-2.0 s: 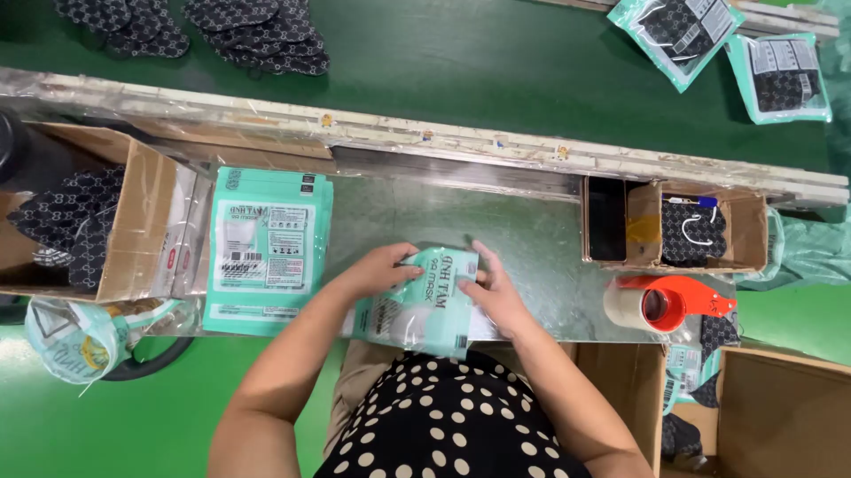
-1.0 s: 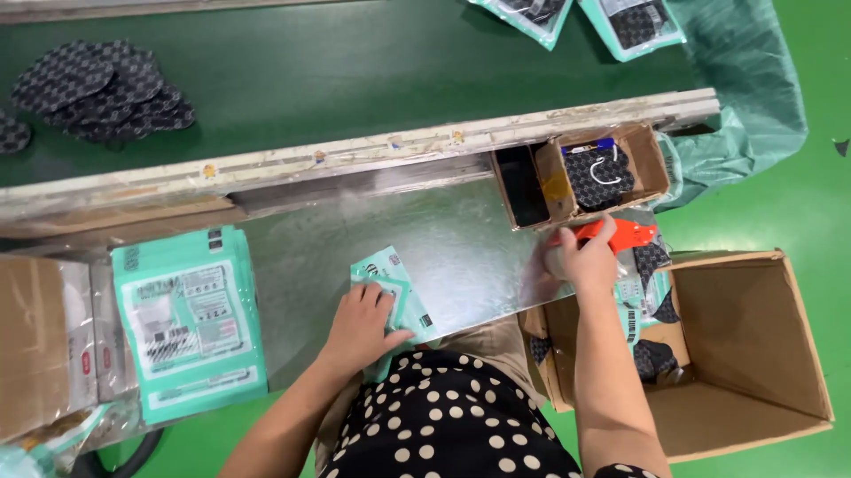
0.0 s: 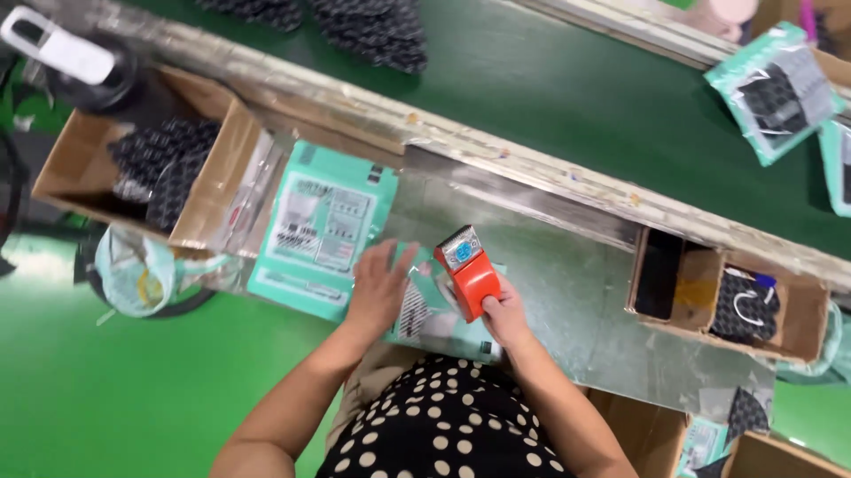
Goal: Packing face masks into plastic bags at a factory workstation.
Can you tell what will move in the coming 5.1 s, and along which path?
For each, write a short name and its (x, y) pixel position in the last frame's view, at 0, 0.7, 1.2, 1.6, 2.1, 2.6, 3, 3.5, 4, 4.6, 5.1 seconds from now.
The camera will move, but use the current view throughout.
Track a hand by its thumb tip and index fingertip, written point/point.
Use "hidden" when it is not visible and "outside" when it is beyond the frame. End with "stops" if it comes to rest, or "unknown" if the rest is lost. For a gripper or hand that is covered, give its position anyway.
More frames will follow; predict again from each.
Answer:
teal mask bag with front logo: (439, 312) (435, 311) (442, 312) (442, 312) (455, 297) (456, 296) (461, 282) (462, 272) (472, 272) (476, 282) (483, 277)
orange tape dispenser: (468, 275) (508, 267) (498, 273) (488, 291) (510, 298) (511, 302) (537, 305) (551, 304) (544, 307) (595, 317) (638, 256)
left hand: (403, 279)/(411, 245) (427, 277)/(431, 250) (455, 271)/(451, 283) (440, 270)/(440, 271) (433, 289)/(434, 287) (437, 290)/(438, 288) (443, 300)/(444, 300) (472, 330)/(453, 270) (457, 314)/(472, 307) (453, 303)/(463, 294) (456, 311)/(468, 310)
right hand: (488, 296)/(473, 270) (541, 273)/(508, 237) (542, 273)/(499, 241) (507, 332)/(508, 281) (515, 334)/(515, 293) (519, 338)/(530, 296) (537, 335)/(536, 303) (556, 320)/(539, 310) (552, 322)/(530, 317) (595, 343)/(581, 314) (610, 279)/(653, 258)

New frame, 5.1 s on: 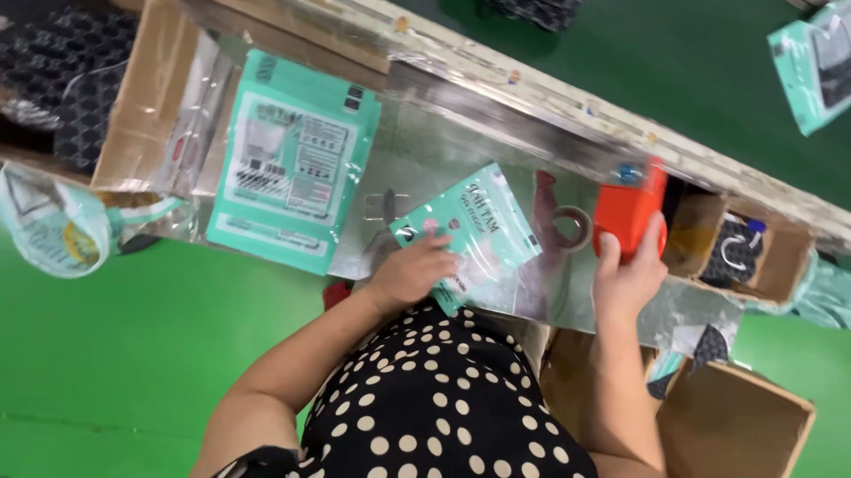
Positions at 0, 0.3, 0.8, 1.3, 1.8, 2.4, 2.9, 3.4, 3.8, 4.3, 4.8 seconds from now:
teal mask bag with front logo: (468, 236) (461, 239) (502, 233) (516, 234) (519, 230) (486, 243) (466, 266) (450, 258) stops
orange tape dispenser: (629, 212) (569, 216) (587, 210) (587, 210) (587, 210) (586, 215) (479, 268) (463, 264) (466, 261) (476, 264) (517, 256)
left hand: (438, 272)/(451, 270) (424, 257)/(431, 251) (458, 296)/(483, 283) (452, 268)/(462, 235) (448, 262)/(461, 231) (429, 276)/(450, 246) (434, 254)/(443, 235) (430, 224)/(434, 232) (429, 226)/(434, 227) (413, 214)/(417, 219) (407, 228)/(410, 228)
right hand: (601, 240)/(647, 217) (526, 250)/(567, 213) (531, 296)/(529, 296) (716, 328)/(712, 337) (721, 341)/(721, 354) (549, 245)/(577, 206) (485, 309)/(495, 260) (477, 306)/(483, 259) (479, 302)/(486, 251) (494, 307)/(497, 254) (512, 292)/(528, 244)

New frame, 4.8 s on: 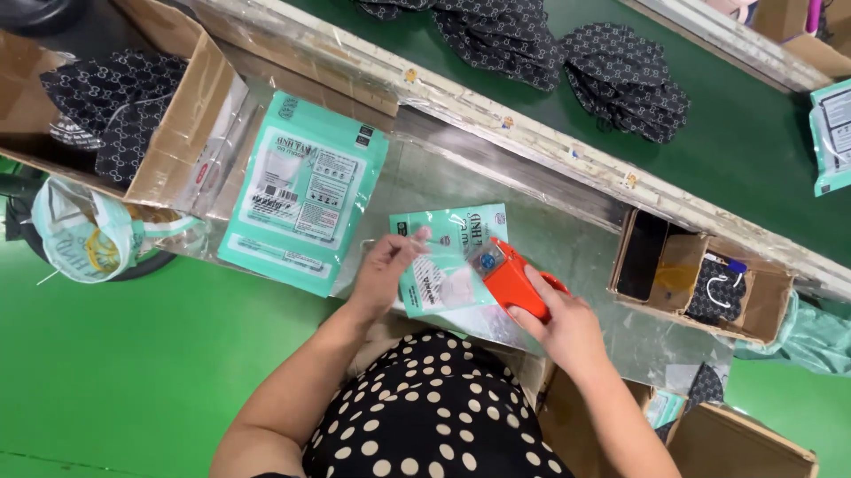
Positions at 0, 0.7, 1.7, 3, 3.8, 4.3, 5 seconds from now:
teal mask bag with front logo: (449, 258) (458, 255) (469, 290) (460, 289) stops
orange tape dispenser: (515, 280) (591, 271) stops
left hand: (412, 251)/(415, 252) (402, 260)/(403, 260) (432, 324)/(441, 272) (452, 293)/(475, 258) (454, 272)/(452, 243) (440, 272)/(443, 232) (417, 308)/(406, 235)
right hand: (509, 316)/(526, 270) (568, 291)/(604, 262) (534, 277)/(537, 278) (462, 236)/(480, 242) (463, 237)/(479, 238) (467, 247)/(486, 241) (471, 287)/(508, 241)

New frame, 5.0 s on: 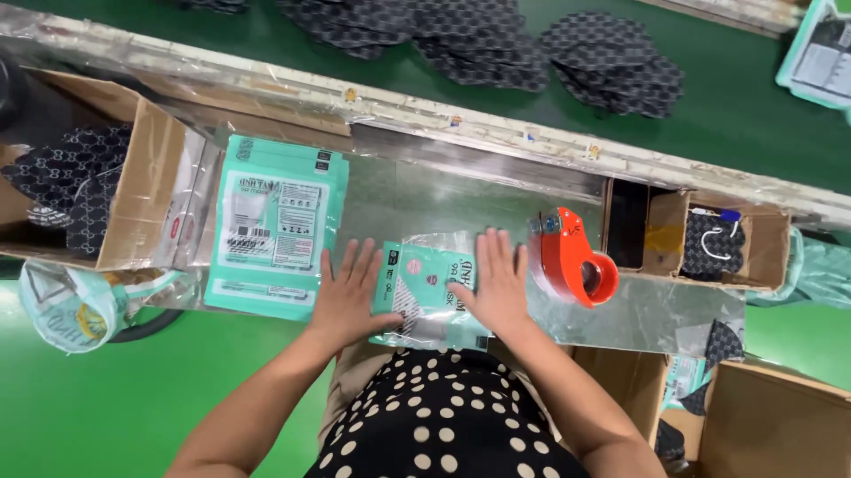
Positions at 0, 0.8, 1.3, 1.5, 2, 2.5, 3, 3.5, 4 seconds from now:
stack of black patterned masks: (614, 64) (614, 64) (680, 94) (467, 234) (441, 266) (434, 285) (415, 293) (453, 241) (458, 226)
teal plastic mask bag: (277, 218) (277, 218) (277, 218) (277, 218) (277, 218) (277, 218) (277, 218) (311, 215) (401, 258)
left hand: (400, 321)/(376, 251) (362, 336)/(359, 328) (432, 267)/(454, 252) (456, 254)/(481, 241) (415, 282)/(412, 246) (412, 301)/(403, 239) (343, 287)/(354, 274) (322, 211)/(327, 201) (415, 256)/(406, 211)
right hand: (451, 290)/(478, 239) (693, 82)/(755, 65) (676, 122)/(777, 75) (489, 262)/(510, 200) (446, 318)/(475, 231) (435, 287)/(430, 251) (421, 285)/(414, 252) (442, 274)/(440, 261) (434, 261)/(433, 252)

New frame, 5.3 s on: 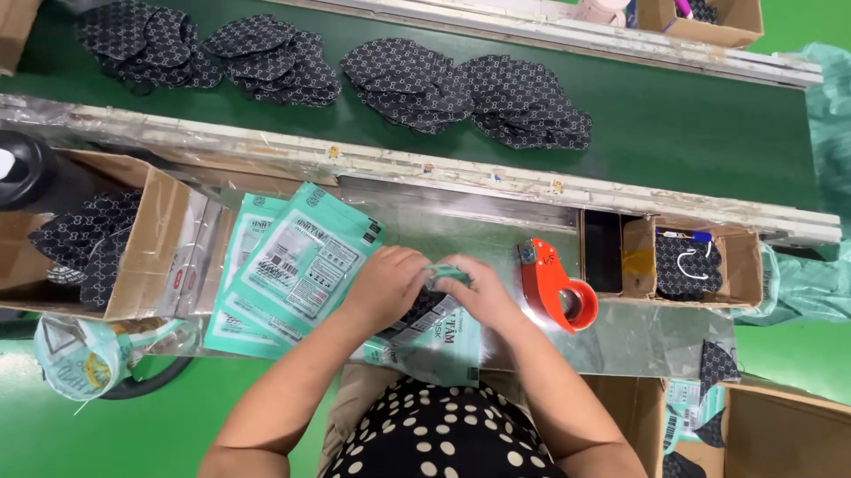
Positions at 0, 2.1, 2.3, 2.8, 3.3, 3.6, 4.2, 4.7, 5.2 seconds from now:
stack of black patterned masks: (525, 102) (438, 278) (448, 268) (454, 240) (439, 253) (400, 287) (405, 299) (700, 127) (700, 127)
stack of black patterned masks: (406, 84) (406, 84) (406, 84) (406, 84) (406, 84) (406, 84) (406, 84) (406, 84) (561, 104)
teal plastic mask bag: (306, 259) (306, 259) (309, 270) (359, 228) (385, 283) (387, 276) (406, 297) (693, 124) (693, 124)
left hand: (428, 275)/(426, 269) (372, 273)/(387, 246) (342, 248)/(337, 233) (381, 276)/(392, 264) (384, 240)/(380, 235) (412, 259)/(416, 256) (416, 262)/(412, 259) (407, 246)/(393, 206) (401, 263)/(399, 234)
right hand: (442, 278)/(438, 270) (453, 284)/(452, 254) (454, 289)/(454, 266) (441, 263)/(443, 255) (446, 266)/(442, 256) (431, 302)/(422, 288) (441, 274)/(440, 266) (626, 139)/(609, 139) (547, 132)/(599, 93)

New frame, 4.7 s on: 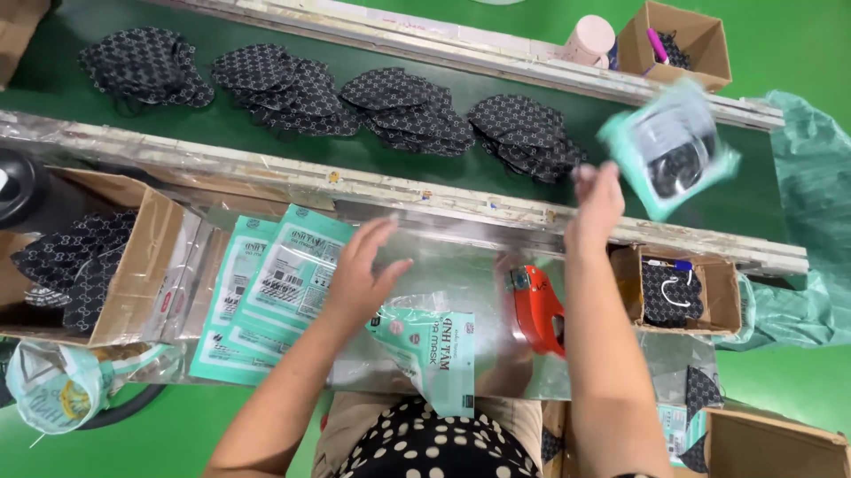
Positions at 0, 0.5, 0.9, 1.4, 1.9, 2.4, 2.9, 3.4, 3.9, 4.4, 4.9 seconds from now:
stack of black patterned masks: (525, 137) (550, 132) (432, 266) (435, 289) (442, 284) (447, 302) (474, 269) (440, 283) (405, 319) (453, 285) (817, 131)
teal plastic mask bag: (298, 275) (298, 275) (298, 275) (298, 275) (298, 275) (297, 293) (368, 276) (393, 326) (411, 312) (457, 280) (816, 131)
left hand: (406, 264)/(393, 225) (398, 281)/(397, 252) (392, 277)/(405, 257) (406, 315)/(403, 257) (363, 262)/(365, 246) (335, 246)/(328, 225) (386, 303)/(399, 291) (391, 260)/(387, 255) (417, 281)/(411, 271) (415, 278)/(413, 253) (453, 301)/(458, 262)
right hand: (610, 167)/(595, 166) (537, 158)/(585, 123) (478, 314)/(506, 237) (438, 301)/(459, 266) (436, 303)/(449, 271) (444, 305)/(439, 280) (446, 282)/(453, 279) (442, 295)/(438, 285) (431, 314)/(436, 297) (506, 274)/(500, 273) (522, 346)/(527, 316)

